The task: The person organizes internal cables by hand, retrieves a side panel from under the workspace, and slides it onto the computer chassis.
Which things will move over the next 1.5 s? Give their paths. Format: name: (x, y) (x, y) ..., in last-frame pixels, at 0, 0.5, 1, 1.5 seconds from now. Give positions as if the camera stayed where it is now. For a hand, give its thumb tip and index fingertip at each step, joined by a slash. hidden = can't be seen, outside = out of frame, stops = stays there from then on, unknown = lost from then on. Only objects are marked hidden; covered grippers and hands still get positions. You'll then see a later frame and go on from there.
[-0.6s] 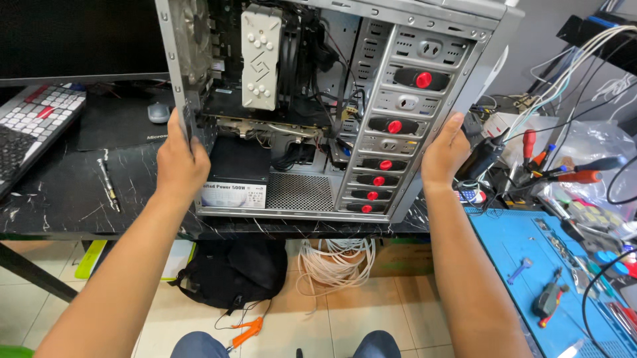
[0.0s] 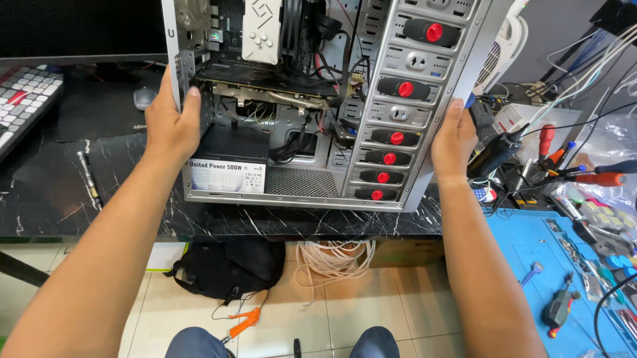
open silver computer case: (317, 85) (313, 98) (314, 121) (306, 139)
left hand: (192, 94)/(181, 59) (185, 72)/(194, 57) (198, 75)/(208, 111) (206, 93)/(202, 118)
right hand: (464, 107)/(444, 122) (465, 81)/(446, 122) (439, 83)/(454, 115) (409, 114)/(431, 132)

